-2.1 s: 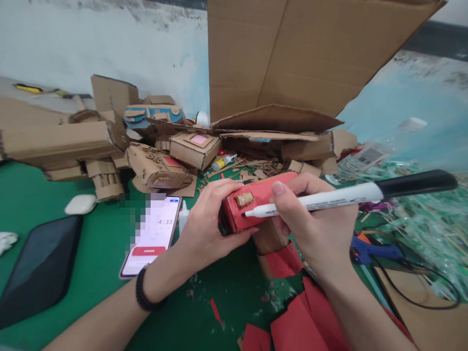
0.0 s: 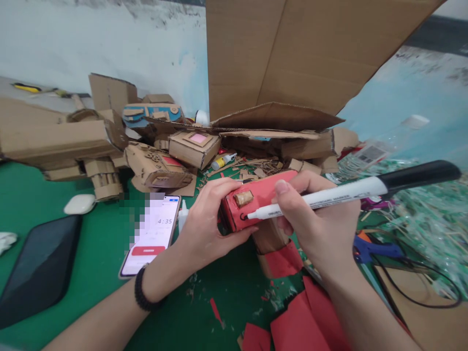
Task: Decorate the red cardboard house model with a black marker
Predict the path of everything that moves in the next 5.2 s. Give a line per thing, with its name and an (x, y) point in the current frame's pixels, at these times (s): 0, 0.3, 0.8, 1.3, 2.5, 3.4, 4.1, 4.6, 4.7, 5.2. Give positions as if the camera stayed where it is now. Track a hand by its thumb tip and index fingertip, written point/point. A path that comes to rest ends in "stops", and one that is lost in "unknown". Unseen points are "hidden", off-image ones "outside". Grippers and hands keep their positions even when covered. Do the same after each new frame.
right hand: (272, 180)/(283, 211) (271, 183)/(283, 213) (273, 178)/(285, 208) (272, 180)/(283, 210) (275, 178)/(286, 210) (283, 173)/(288, 206) (282, 173)/(288, 206) (284, 173)/(288, 207) (283, 174)/(289, 207) (287, 174)/(292, 207)

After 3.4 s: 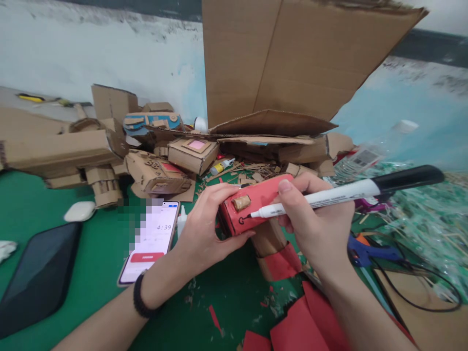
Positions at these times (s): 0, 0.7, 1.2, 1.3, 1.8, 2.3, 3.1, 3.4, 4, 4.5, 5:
white marker with black cap: (345, 193) (344, 194) (345, 194) (344, 194) (349, 194) (346, 193) (344, 194) (344, 195) (343, 194) (334, 198) (344, 195)

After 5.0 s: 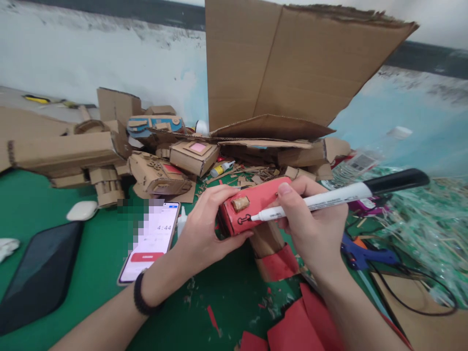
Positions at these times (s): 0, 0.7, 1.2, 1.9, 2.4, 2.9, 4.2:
red cardboard model: (260, 203) (259, 203) (259, 203) (259, 211) (257, 225) (260, 258) (275, 251)
white marker with black cap: (338, 197) (339, 195) (340, 194) outside hidden (410, 325) outside
left hand: (249, 229)/(240, 194) (250, 230)/(239, 194) (249, 229)/(240, 194) (242, 225)/(232, 184) (238, 226)/(239, 175) (255, 283)/(238, 208) (268, 262)/(252, 215)
right hand: (278, 183)/(282, 213) (278, 184)/(282, 212) (280, 183)/(285, 213) (386, 161)/(351, 176) unknown

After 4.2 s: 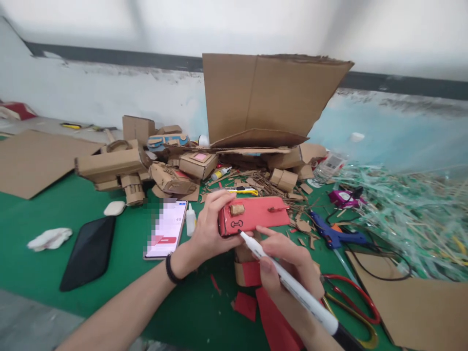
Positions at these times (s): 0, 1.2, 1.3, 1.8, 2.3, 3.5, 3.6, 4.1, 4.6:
white marker with black cap: (296, 290) (293, 283) (295, 282) (290, 283) (290, 282) (301, 282) (302, 281) (295, 281) (295, 280)

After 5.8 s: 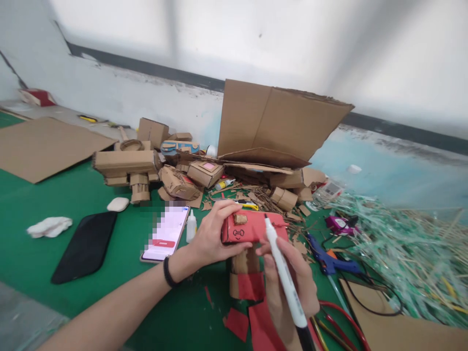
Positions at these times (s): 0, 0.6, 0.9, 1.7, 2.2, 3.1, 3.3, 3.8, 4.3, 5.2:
white marker with black cap: hidden (289, 290) (292, 302) (309, 267) (294, 243) (289, 305) (288, 309) (287, 308) (284, 305) (293, 298)
left hand: (251, 247)/(242, 208) (250, 244)/(241, 206) (248, 242)/(240, 206) (245, 241)/(235, 202) (243, 240)/(232, 197) (249, 245)/(237, 206) (252, 246)/(237, 206) (254, 250)/(239, 207) (253, 247)/(238, 207) (249, 247)/(238, 208)

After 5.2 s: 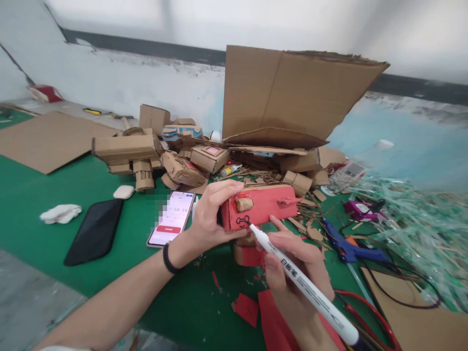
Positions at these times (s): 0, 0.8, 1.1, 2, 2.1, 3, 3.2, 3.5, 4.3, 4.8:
red cardboard model: (259, 211) (257, 212) (255, 212) (256, 221) (256, 221) (258, 210) (257, 209) (258, 208) (255, 219) (257, 215)
white marker with black cap: (310, 290) (302, 290) (330, 286) (300, 236) (300, 236) (304, 255) (302, 256) (301, 261) (327, 251) (306, 245)
left hand: (256, 232)/(242, 189) (254, 233)/(241, 191) (254, 234)/(239, 186) (252, 228)/(239, 186) (252, 227)/(238, 187) (252, 222)/(241, 190) (252, 222)/(241, 190) (250, 221)/(240, 189) (248, 218)/(236, 184) (249, 215)/(237, 177)
right hand: (267, 251)/(271, 243) (262, 249)/(263, 244) (293, 248)/(319, 236) (290, 217)/(293, 200) (292, 219)/(297, 200) (260, 221)/(257, 233) (260, 220)/(257, 233) (257, 221)/(255, 235) (325, 219)/(329, 207) (305, 215)/(295, 203)

